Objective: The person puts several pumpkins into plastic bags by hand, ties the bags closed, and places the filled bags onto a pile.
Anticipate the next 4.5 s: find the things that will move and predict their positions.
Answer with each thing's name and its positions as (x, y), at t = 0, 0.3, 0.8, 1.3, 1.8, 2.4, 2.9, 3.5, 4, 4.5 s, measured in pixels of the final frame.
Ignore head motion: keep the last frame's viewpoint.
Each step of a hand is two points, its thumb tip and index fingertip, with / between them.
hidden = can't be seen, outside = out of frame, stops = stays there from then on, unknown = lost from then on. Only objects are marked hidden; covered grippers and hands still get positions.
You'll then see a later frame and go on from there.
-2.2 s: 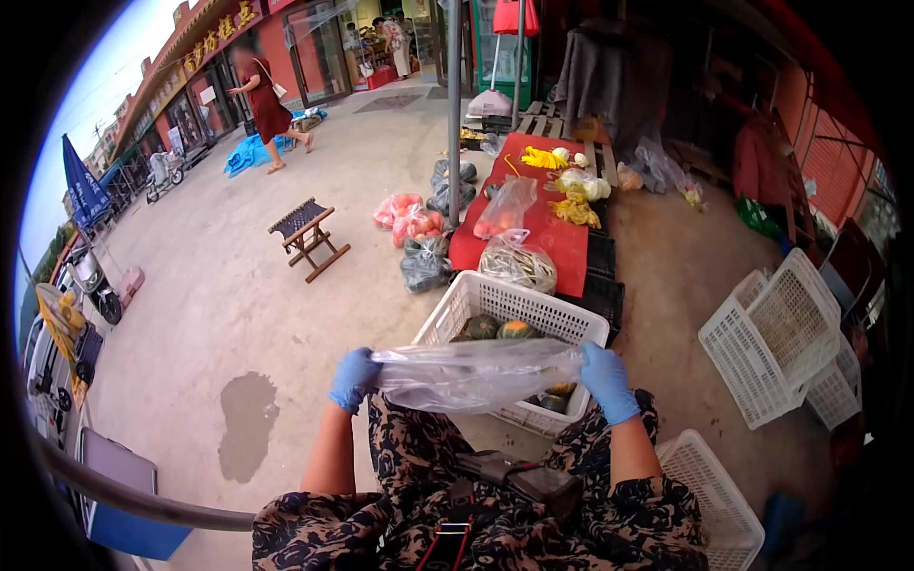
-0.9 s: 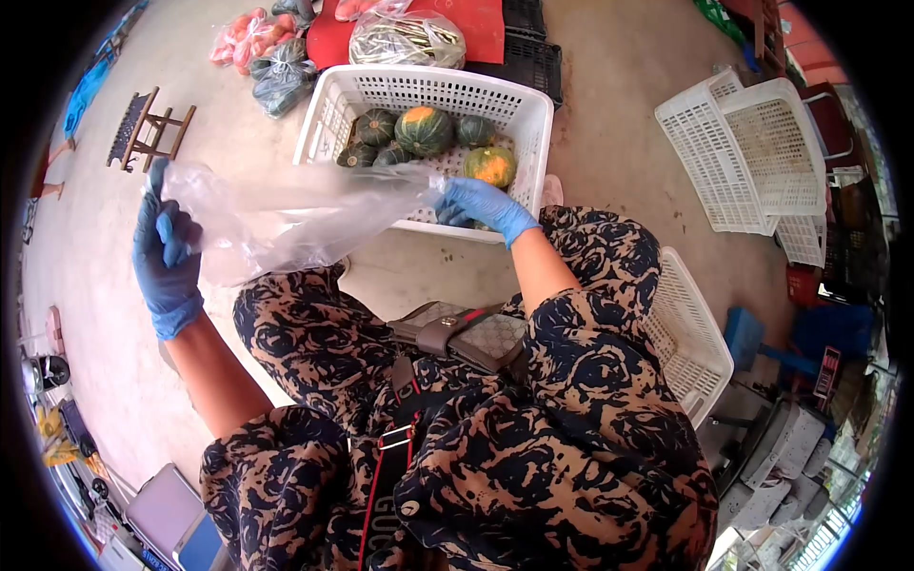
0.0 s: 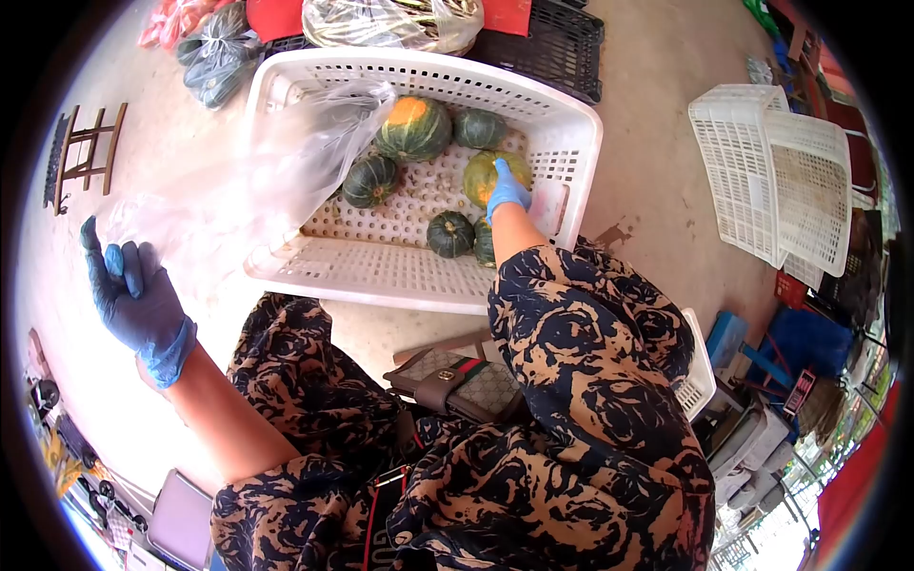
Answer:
clear plastic bag: (257, 178) (245, 185) (234, 228) (247, 279) (284, 235) (343, 246) (330, 285) (323, 220) (317, 237) (293, 253)
yellow-green pumpkin: (496, 178) (486, 184) (473, 339) (433, 457) (528, 433) (722, 441) (739, 221) (573, 54) (569, 45) (569, 45)
left hand: (107, 258)/(100, 217) (102, 246)/(98, 211) (98, 262)/(104, 225) (104, 267)/(117, 225) (115, 254)/(116, 210) (184, 288)/(184, 257) (202, 285)/(212, 262) (215, 231)/(225, 215) (215, 252)/(219, 225) (201, 280)/(208, 260)
right hand: (501, 162)/(509, 196) (492, 171)/(509, 190) (498, 224)/(442, 224) (487, 276)/(407, 275) (540, 274)/(508, 249) (720, 428)/(724, 408) (745, 204)/(725, 173) (578, 40)/(593, 63) (496, 98)/(495, 78) (472, 151)/(489, 113)

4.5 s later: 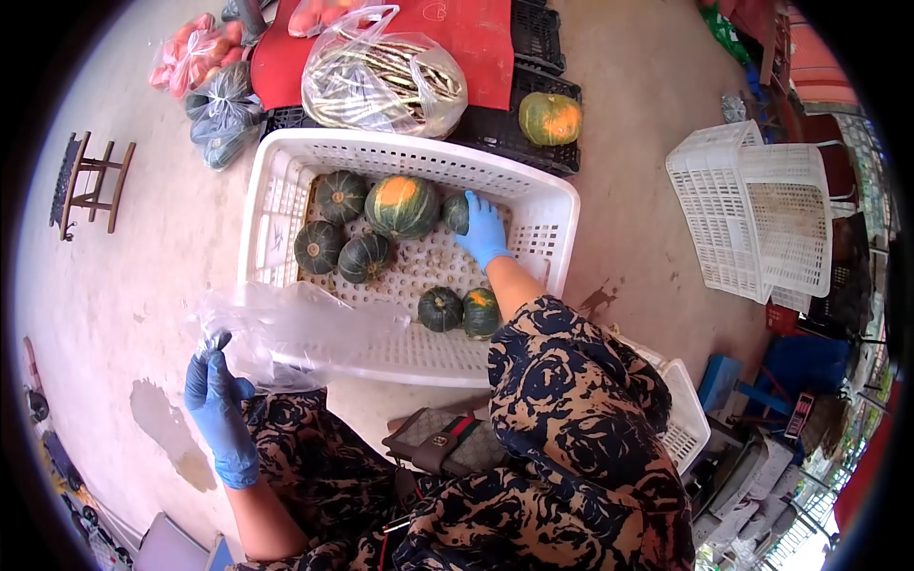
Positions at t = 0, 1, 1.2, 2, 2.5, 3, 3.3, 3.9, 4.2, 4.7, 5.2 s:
clear plastic bag: (297, 335) (270, 376) (312, 372) (324, 310) (332, 306) (330, 310) (345, 308) (347, 296) (342, 299) (336, 298) (311, 330)
large green pumpkin with orange patch: (403, 207) (403, 207) (403, 207) (402, 213) (439, 262) (468, 254) (459, 266) (447, 264) (435, 269) (421, 298) (435, 301)
small dark green pumpkin: (461, 214) (343, 303) (372, 296) (365, 301) stops
left hand: (215, 353)/(220, 335) (262, 422)/(285, 411) (241, 396)/(261, 372) (254, 353)/(270, 336) (277, 362)/(276, 342) (270, 358)/(275, 332) (305, 361)/(293, 322) (299, 330)/(284, 298) (297, 325)/(285, 296) (292, 327)/(279, 300) (273, 352)/(269, 313)
right hand: (459, 231)/(474, 193) (334, 283)/(338, 273) (368, 314)/(386, 275) (407, 196)/(428, 189) (422, 255)/(443, 218) (459, 230)/(472, 232) (448, 238)/(458, 245) (432, 228)/(440, 238) (406, 232)/(412, 246) (397, 254)/(388, 276) (437, 240)/(412, 266)

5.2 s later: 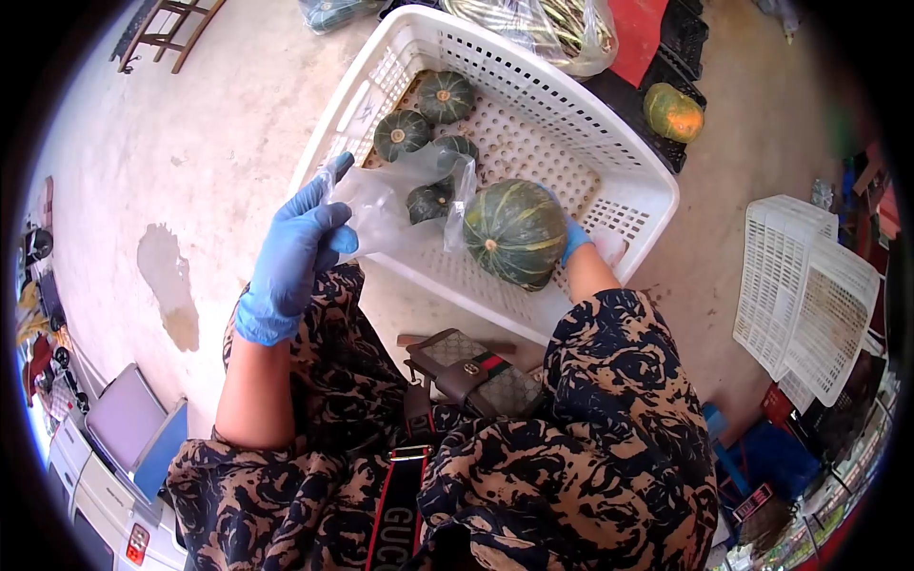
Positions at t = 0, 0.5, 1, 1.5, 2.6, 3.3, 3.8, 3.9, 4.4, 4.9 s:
clear plastic bag: (397, 204) (403, 213) (408, 202) (509, 212) (531, 216) (489, 217) (600, 241) (602, 247) (590, 234) (520, 220)
large green pumpkin with orange patch: (514, 231) (448, 207) (372, 185) (466, 221) (490, 223) stops
small dark green pumpkin: (430, 204) (431, 205) (433, 207) (564, 195) hidden hidden hidden hidden hidden hidden
small green pumpkin with orange spot: (537, 262) (537, 262) (537, 262) (537, 262) (530, 274) (574, 267) (525, 240) (529, 239) (510, 231) (628, 230)
left hand: (344, 211)/(351, 170) (438, 266)/(443, 224) (286, 183)/(307, 174) (448, 238)/(458, 243) (450, 180)/(467, 184) (464, 197)/(476, 202) (477, 189)/(488, 206) (479, 187)/(491, 206) (469, 184)/(485, 195) (460, 168)/(482, 187)
right hand: (541, 173)/(506, 187) (474, 166)/(426, 177) (493, 232)/(519, 237) (603, 212)/(631, 214) (544, 287)/(535, 258) (589, 247)/(533, 200) (591, 202)/(532, 178) (592, 198)/(535, 170) (564, 197)/(520, 181) (617, 222)/(661, 210)

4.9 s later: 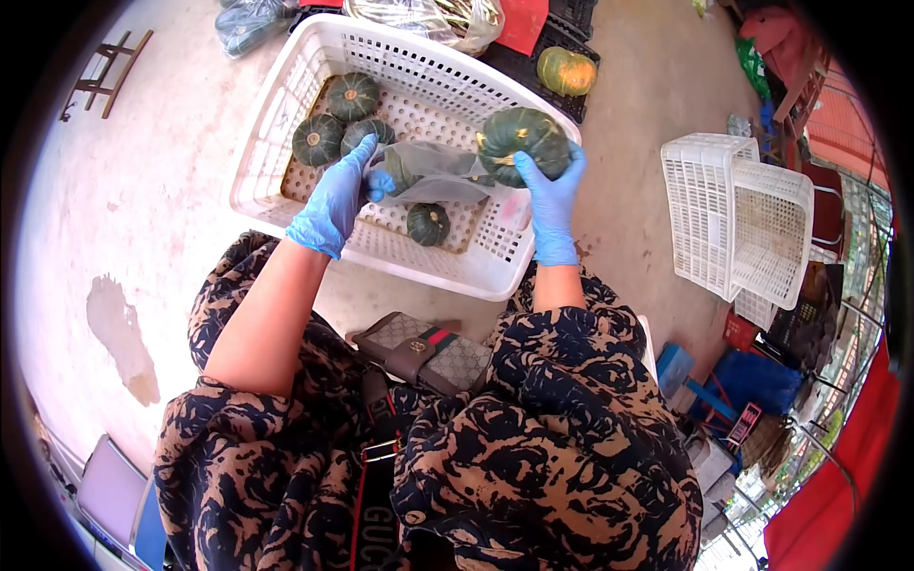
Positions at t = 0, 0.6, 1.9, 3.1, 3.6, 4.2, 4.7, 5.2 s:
clear plastic bag: (431, 171) (432, 176) (420, 188) (378, 183) (428, 194) (425, 180) (447, 185) (426, 192)
small green pumpkin with orange spot: (523, 146) (464, 181) (473, 190) stops
small dark green pumpkin with orange underside: (427, 224) (427, 224) (427, 224) (427, 224) (427, 224) (427, 237) (432, 237) (358, 202)
dark green pumpkin with long dry stem: (368, 137) (368, 137) (368, 137) (428, 184) (449, 186) stops
left hand: (371, 135)/(393, 150) (397, 159)/(398, 179) (376, 205)/(380, 218) (383, 198)/(391, 195) (360, 192)/(373, 179) (355, 183)/(369, 179) (369, 192)/(383, 185) (364, 188)/(377, 185)
right hand: (519, 155)/(559, 140) (483, 170)/(463, 174) (474, 184)/(488, 183) (444, 177)/(430, 168) (505, 215)/(520, 209) (407, 220)/(416, 216) (437, 232)/(427, 211) (505, 187)/(530, 182)

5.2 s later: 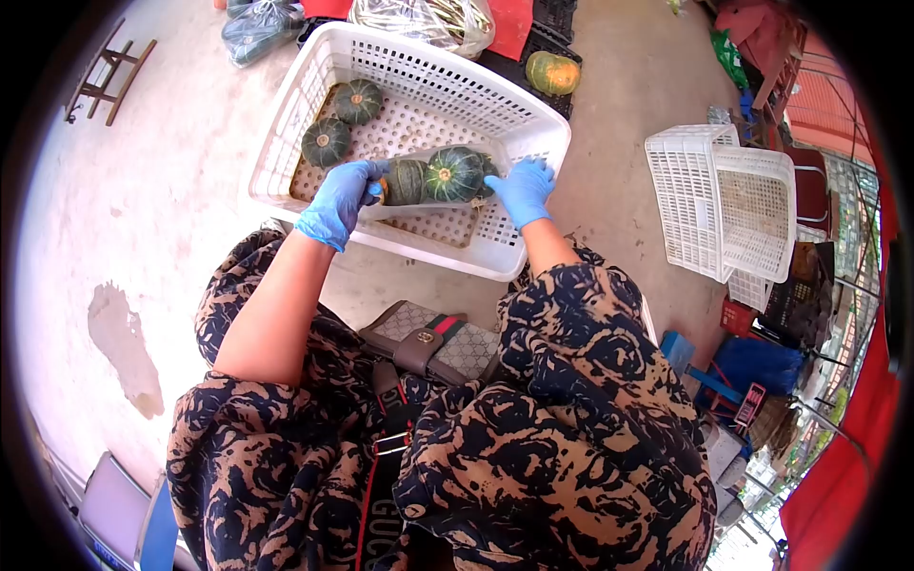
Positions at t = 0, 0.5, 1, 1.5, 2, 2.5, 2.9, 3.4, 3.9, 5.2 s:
clear plastic bag: (436, 178) (438, 189) (446, 171) (447, 175) (432, 178) (443, 181) (433, 180) (407, 201) (492, 177) hidden
dark green pumpkin with long dry stem: (457, 174) (457, 174) (457, 174) (457, 174) (457, 174) (392, 187) (406, 185) (422, 138) (408, 162) (412, 155)
left hand: (382, 171)/(393, 169) (396, 164)/(404, 163) (376, 151)/(386, 155) (370, 162)/(385, 164) (369, 171)/(382, 167) (371, 166)/(382, 166) (366, 157)/(374, 162) (372, 117)/(401, 137) (363, 123)/(405, 130) (390, 122)/(397, 120)
right hand: (505, 175)/(527, 169) (495, 173)/(479, 184) (515, 167)/(502, 172) (516, 155)/(514, 161) (478, 153)/(484, 154) (406, 202)/(422, 194) (417, 161)/(424, 167) (436, 152)/(435, 161) (460, 298)/(426, 236) (423, 158)/(423, 128)

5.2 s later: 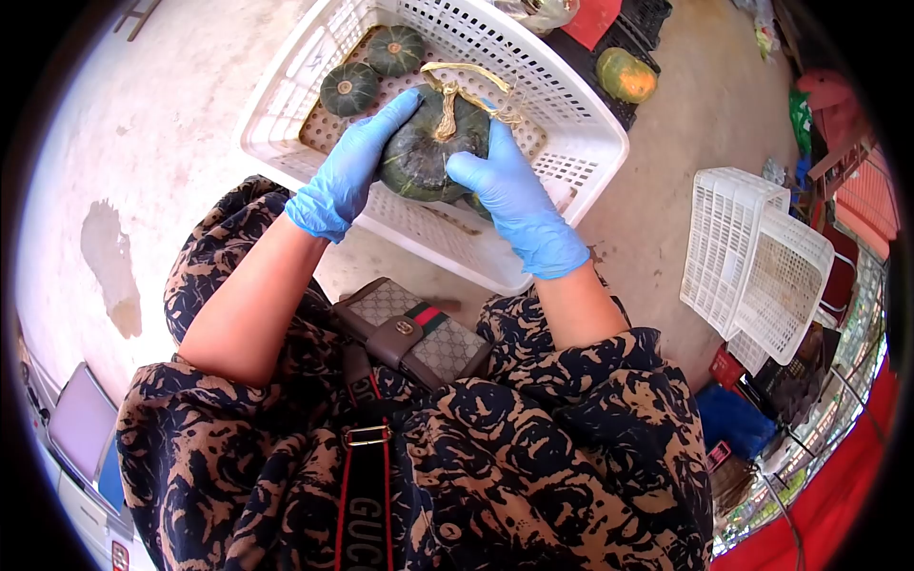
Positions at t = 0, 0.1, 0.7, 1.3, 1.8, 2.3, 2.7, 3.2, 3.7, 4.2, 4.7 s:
clear plastic bag: hidden hidden hidden (497, 203) (470, 195) (476, 184) (465, 168) (460, 179) (458, 183) (467, 181) (442, 159)
small green pumpkin with orange spot: (493, 191) (493, 191) (493, 191) (493, 191) (493, 191) (493, 191) (493, 191) (493, 191) (476, 209) (494, 191) (483, 187)
dark green pumpkin with long dry stem: (434, 146) (435, 146) (432, 139) (718, 345) (600, 382) (681, 141) (564, 51) (570, 56) stops
left hand: (415, 97)/(428, 93) (419, 102)/(429, 96) (400, 90)/(419, 93) (402, 115)/(435, 157) (372, 144)/(381, 176) (381, 143)/(385, 152) (375, 134)/(386, 142) (386, 133)/(401, 131) (385, 139)/(397, 137) (387, 137)/(401, 137) (387, 147)/(400, 148)
right hand: (446, 154)/(457, 111) (448, 154)/(460, 115) (474, 141)/(462, 110) (739, 372)/(734, 341) (612, 399)/(610, 376) (706, 154)/(694, 136) (571, 43)/(582, 53) (457, 204)/(453, 196) (483, 215)/(473, 180) (493, 201)/(482, 167) (421, 137)/(428, 140)

